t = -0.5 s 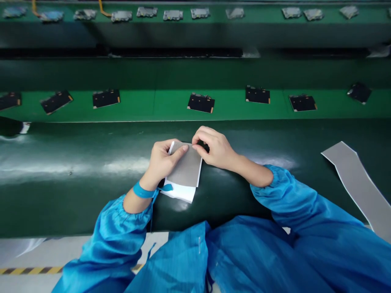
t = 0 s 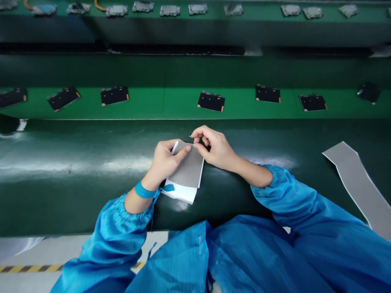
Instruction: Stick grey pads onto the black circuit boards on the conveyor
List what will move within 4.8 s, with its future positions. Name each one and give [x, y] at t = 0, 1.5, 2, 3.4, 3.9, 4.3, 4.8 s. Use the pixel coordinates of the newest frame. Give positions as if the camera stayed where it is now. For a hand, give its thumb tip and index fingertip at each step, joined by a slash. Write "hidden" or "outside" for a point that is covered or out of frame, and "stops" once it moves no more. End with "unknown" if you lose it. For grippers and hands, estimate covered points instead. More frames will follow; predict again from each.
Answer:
white backing sheets with grey pads: [185, 171] [198, 194] stops
small grey pad: [190, 136] [70, 105] [80, 104] hidden hidden hidden hidden
left hand: [191, 149]/[180, 158] [209, 168]/[202, 170] [208, 168]/[204, 170] [211, 170]/[205, 172] unknown
right hand: [199, 145]/[194, 140] [88, 107]/[74, 105] [98, 106]/[84, 107] [78, 100]/[77, 100] [76, 107]/[77, 109] [86, 108]/[84, 109] [97, 107]/[97, 109]

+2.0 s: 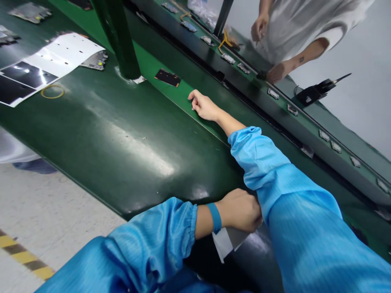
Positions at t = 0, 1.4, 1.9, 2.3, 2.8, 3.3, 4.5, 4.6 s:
white backing sheets with grey pads: [231, 238] [232, 242] [231, 243] [230, 243] [231, 242] [233, 232] [247, 211] [247, 211]
right hand: [196, 107]/[189, 102] [191, 96]/[193, 96] [182, 97]/[183, 99] [186, 102]/[187, 102] [193, 106]/[193, 108] [196, 107]/[207, 106] [263, 193]/[264, 196] [263, 194]/[263, 198]

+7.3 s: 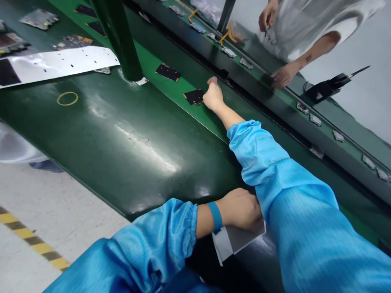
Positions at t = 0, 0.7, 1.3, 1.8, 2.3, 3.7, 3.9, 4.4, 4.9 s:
small grey pad: hidden hidden hidden hidden hidden [201, 107] [204, 110] [210, 114] hidden

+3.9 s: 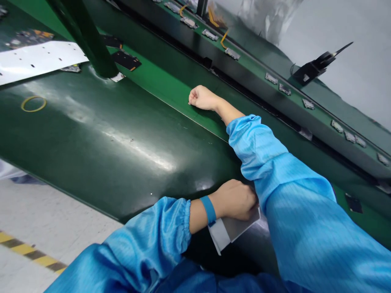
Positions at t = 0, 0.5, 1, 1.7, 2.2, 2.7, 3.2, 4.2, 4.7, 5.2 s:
white backing sheets with grey pads: [233, 226] [232, 227] [232, 222] [244, 194] [245, 197] [245, 201] [240, 213] [233, 227] stops
small grey pad: hidden hidden hidden hidden [255, 171] [255, 164] [243, 106] hidden hidden hidden
left hand: [256, 208]/[246, 204] [256, 205]/[248, 203] [256, 201]/[248, 202] [258, 173]/[244, 178] [255, 175]/[241, 182] [255, 176]/[242, 184] [252, 186]/[244, 193] [256, 206]/[246, 203] [260, 203]/[250, 202] [260, 204]/[251, 204]
right hand: [193, 104]/[191, 105] [200, 108]/[198, 109] [204, 113]/[206, 107] [258, 171]/[254, 170] [257, 174]/[258, 178] [256, 174]/[256, 170] [234, 120]/[241, 112] [177, 99]/[174, 92] [179, 105]/[178, 94] [187, 103]/[191, 92]

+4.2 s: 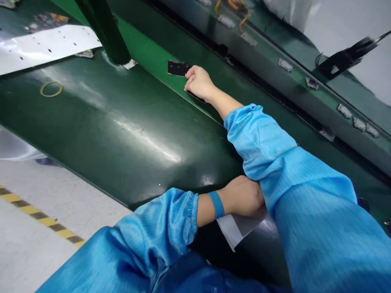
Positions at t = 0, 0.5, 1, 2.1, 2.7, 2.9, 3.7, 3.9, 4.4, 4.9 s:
white backing sheets with grey pads: [239, 225] [241, 225] [240, 226] [240, 226] [241, 225] [240, 222] [258, 196] [261, 200] [260, 200] [263, 207]
left hand: [266, 206]/[255, 202] [271, 204]/[259, 201] [270, 204]/[260, 203] [270, 206]/[257, 204] [266, 202]/[256, 203] [264, 200]/[256, 200] [272, 178]/[257, 177] [273, 180]/[256, 178] [273, 181]/[263, 181] [274, 185]/[260, 185]
right hand: [188, 89]/[186, 81] [190, 95]/[190, 84] [198, 93]/[204, 82] [203, 97]/[204, 96] [209, 105]/[212, 104] [210, 108]/[216, 94] [275, 184]/[269, 177] [281, 184]/[273, 181] [280, 183]/[274, 181] [290, 189]/[289, 194]

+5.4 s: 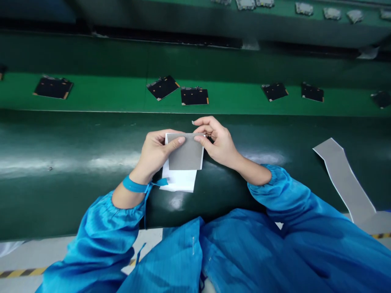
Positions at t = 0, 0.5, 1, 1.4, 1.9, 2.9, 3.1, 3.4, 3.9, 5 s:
white backing sheets with grey pads: [183, 160] [177, 161] [176, 164] [183, 178] [189, 191] [191, 191] [191, 192] [192, 193] [192, 193] [190, 196]
small grey pad: [193, 123] [195, 118] [192, 123] [143, 64] [55, 56] [85, 69] [89, 71] [96, 71] hidden [84, 87]
left hand: [188, 139]/[184, 138] [185, 140]/[181, 139] [186, 142]/[181, 142] [193, 155]/[196, 154] [202, 164]/[198, 166] [203, 163]/[201, 165] [203, 163]/[201, 166] [203, 163]/[202, 166] [203, 163]/[202, 165] [205, 167]/[200, 170]
right hand: [195, 138]/[195, 125] [199, 134]/[196, 123] [200, 141]/[192, 128] [154, 108]/[144, 70] [81, 91]/[57, 61] [107, 95]/[87, 77] [111, 95]/[91, 77] [115, 95]/[98, 78] [123, 96]/[110, 77] [89, 86]/[88, 88]

